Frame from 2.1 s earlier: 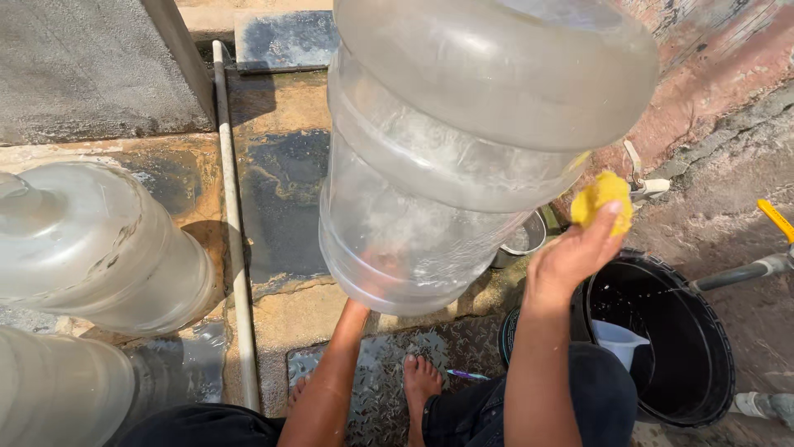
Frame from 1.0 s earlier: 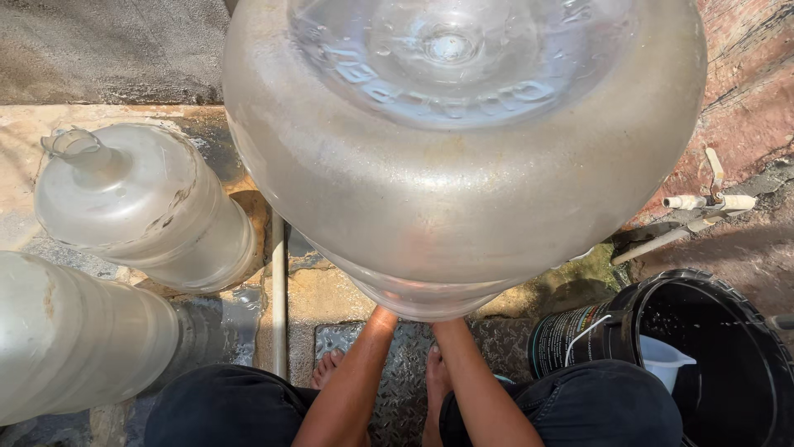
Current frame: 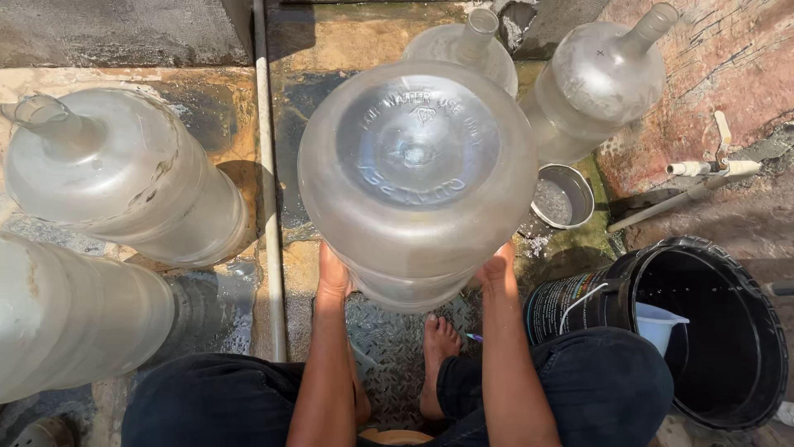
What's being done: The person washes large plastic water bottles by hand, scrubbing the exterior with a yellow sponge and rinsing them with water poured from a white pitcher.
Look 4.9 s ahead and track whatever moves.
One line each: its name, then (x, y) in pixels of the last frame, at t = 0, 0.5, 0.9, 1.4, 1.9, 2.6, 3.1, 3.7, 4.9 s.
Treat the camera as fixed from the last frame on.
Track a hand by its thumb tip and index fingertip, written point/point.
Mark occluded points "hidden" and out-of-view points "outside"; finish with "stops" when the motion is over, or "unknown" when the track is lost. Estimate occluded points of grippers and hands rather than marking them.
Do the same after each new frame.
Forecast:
clear plastic water bottle: (417, 184) (421, 237) (420, 255) (412, 251) (405, 247) (405, 245) (403, 246) (416, 246) (419, 242)
yellow sponge: hidden (512, 206) (447, 182) (355, 214) (430, 228) (431, 172) (434, 204) (436, 244) (418, 230)
left hand: (335, 234)/(355, 222) (328, 240)/(339, 204) (373, 246)/(358, 194) (359, 247)/(349, 193) (350, 241)/(341, 194) (350, 239)/(343, 192) (347, 231)/(341, 187) (357, 232)/(353, 189) (363, 233)/(356, 190)
right hand: (491, 223)/(484, 210) (521, 216)/(499, 197) (427, 227)/(429, 179) (369, 266)/(372, 195) (411, 299)/(418, 222) (413, 228)/(423, 172) (444, 232)/(462, 179) (406, 314)/(414, 237) (419, 245)/(418, 236)

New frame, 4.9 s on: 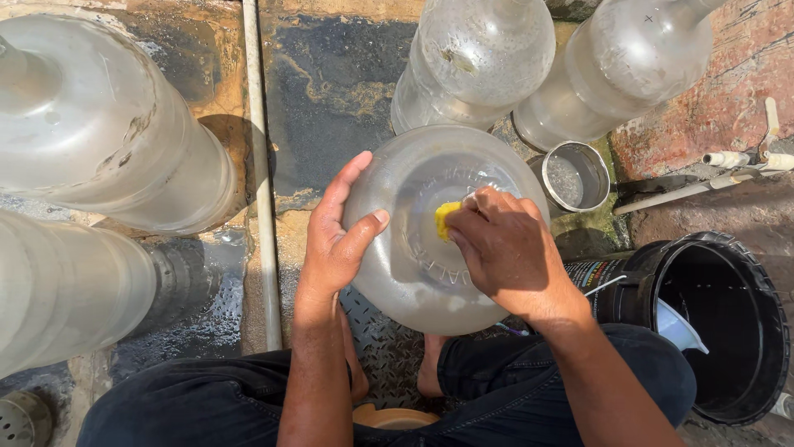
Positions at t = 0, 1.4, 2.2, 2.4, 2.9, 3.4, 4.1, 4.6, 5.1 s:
clear plastic water bottle: (444, 230) (321, 116) (282, 85) stops
clear plastic water bottle: (471, 62) (471, 62) (478, 68) (466, 86) (460, 185) (485, 186) (470, 181) (453, 160) (454, 154)
yellow sponge: (449, 220) (426, 212) (715, 329) (642, 345) (684, 343) hidden hidden (743, 370) (460, 202)
white plastic pitcher: (679, 328) (679, 328) (679, 328) (635, 312) (675, 305) (742, 238) outside (695, 289) (695, 289)
left hand: (377, 218)/(366, 160) (321, 178)/(336, 122) (485, 55)/(479, 14) (483, 88)/(461, 74) (505, 147)/(484, 108) (597, 191)/(589, 144) (595, 190)/(597, 145) (552, 140)/(531, 99) (526, 130)/(491, 89)
right hand: (450, 240)/(448, 228) (440, 212)/(432, 207) (675, 307)/(714, 302) (622, 314)/(651, 303) (657, 337)/(674, 331) (752, 313)/(769, 291) (761, 219)/(779, 210) (724, 345)/(760, 315) (465, 205)/(480, 182)

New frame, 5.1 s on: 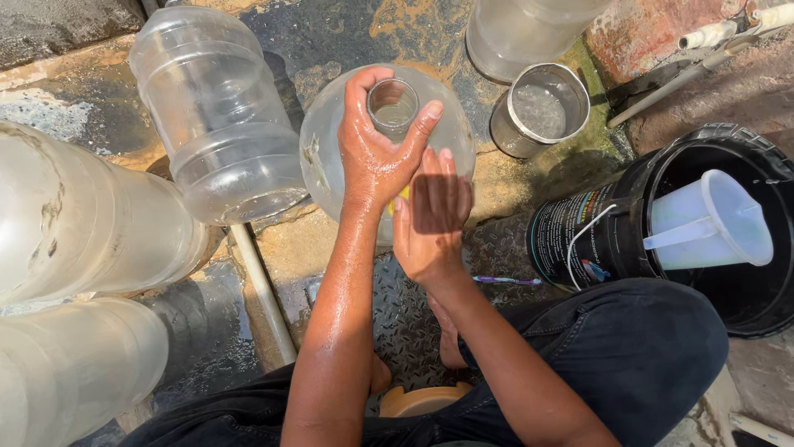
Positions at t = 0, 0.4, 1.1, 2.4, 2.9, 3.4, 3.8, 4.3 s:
clear plastic water bottle: (385, 149) (391, 174) (324, 246) (390, 219) (367, 226) (362, 213) (344, 193) (345, 189)
yellow sponge: (401, 199) (407, 99) hidden hidden (447, 153) (462, 174) (449, 183) hidden
left hand: (435, 110)/(386, 76) (432, 170)/(415, 127) (159, 302)/(140, 285) (309, 218)/(301, 205) (277, 221)/(262, 210) (281, 239)/(246, 234) (284, 220)/(240, 211) (320, 260)/(303, 252)
right hand: (406, 201)/(415, 172) (413, 100)/(409, 76) (374, 191)/(363, 167) (344, 237)/(340, 205) (440, 152)/(449, 136) (457, 172)/(463, 152) (452, 183)/(463, 157) (308, 229)/(285, 197)

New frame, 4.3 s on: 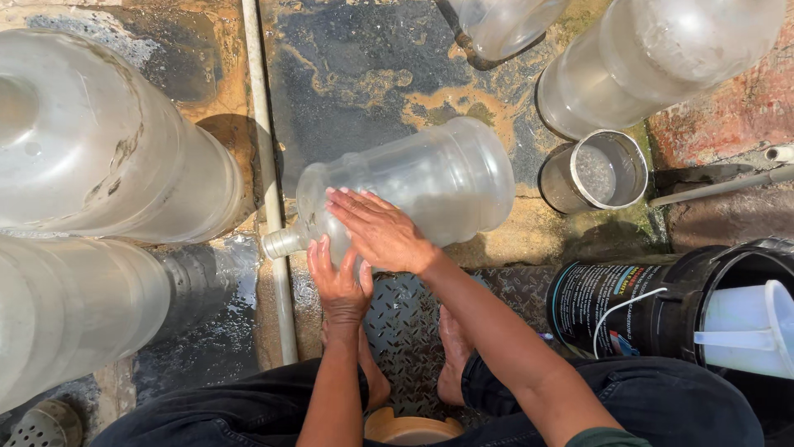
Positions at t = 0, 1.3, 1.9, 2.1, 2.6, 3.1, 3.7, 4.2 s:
clear plastic water bottle: (403, 192) (442, 245) (436, 253) (434, 262) (427, 227) (436, 250) (438, 239) (447, 221)
yellow sponge: hidden (356, 239) (355, 227) (524, 187) (519, 207) (349, 224) (403, 236) (496, 213)
left hand: (364, 258)/(351, 245) (345, 276)/(331, 252) (347, 297)/(332, 269) (347, 298)/(334, 269) (376, 227)/(330, 199) (404, 282)/(359, 267) (402, 279)/(371, 261) (507, 233)/(494, 197)
right hand: (363, 224)/(350, 185) (374, 255)/(369, 236) (377, 250)/(374, 221) (522, 203)/(525, 189) (510, 223)/(517, 203) (358, 259)/(365, 220) (417, 262)/(423, 222) (533, 232)/(555, 231)

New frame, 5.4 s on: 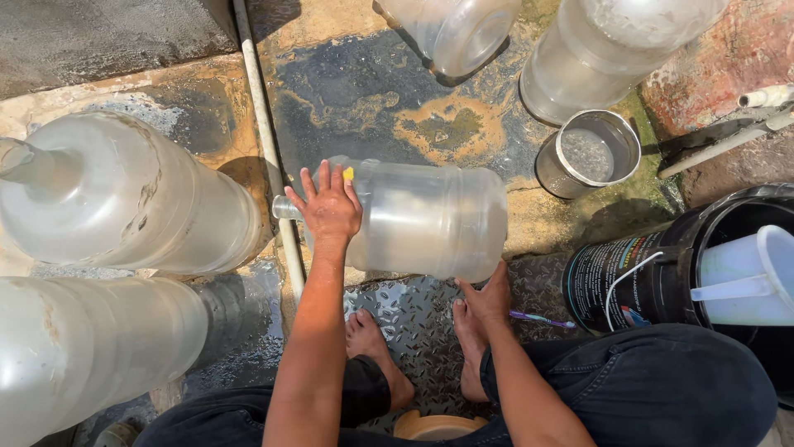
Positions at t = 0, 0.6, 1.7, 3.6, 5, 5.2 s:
clear plastic water bottle: (403, 221) (379, 217) (376, 230) (373, 204) (366, 224) (392, 221)
yellow sponge: (347, 176) (462, 195) (451, 205) (410, 189) (357, 196) (424, 200)
white plastic pitcher: (747, 278) (747, 278) (730, 299) (721, 294) stops
left hand: (354, 187)/(343, 165) (465, 205)/(458, 188) (448, 212)/(447, 197) (414, 204)/(405, 179) (360, 205)/(347, 184) (429, 214)/(420, 186)
right hand: (457, 280)/(492, 258) (544, 259)/(562, 233) (699, 325)/(732, 310) unknown

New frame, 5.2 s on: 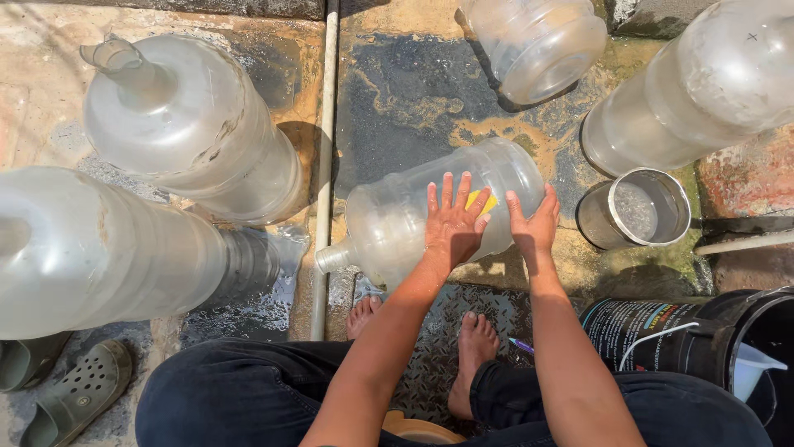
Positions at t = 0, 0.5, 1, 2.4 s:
clear plastic water bottle: (440, 214) (443, 201) (430, 196) (423, 221)
yellow sponge: (481, 201) (404, 144) hidden (512, 224)
left hand: (482, 216)/(480, 186) (412, 153)/(401, 130) (528, 227)/(535, 211) (501, 228)/(503, 204)
right hand: (512, 198)/(552, 187) (491, 246)/(530, 239) (480, 285)/(500, 277) (462, 301)/(502, 286)

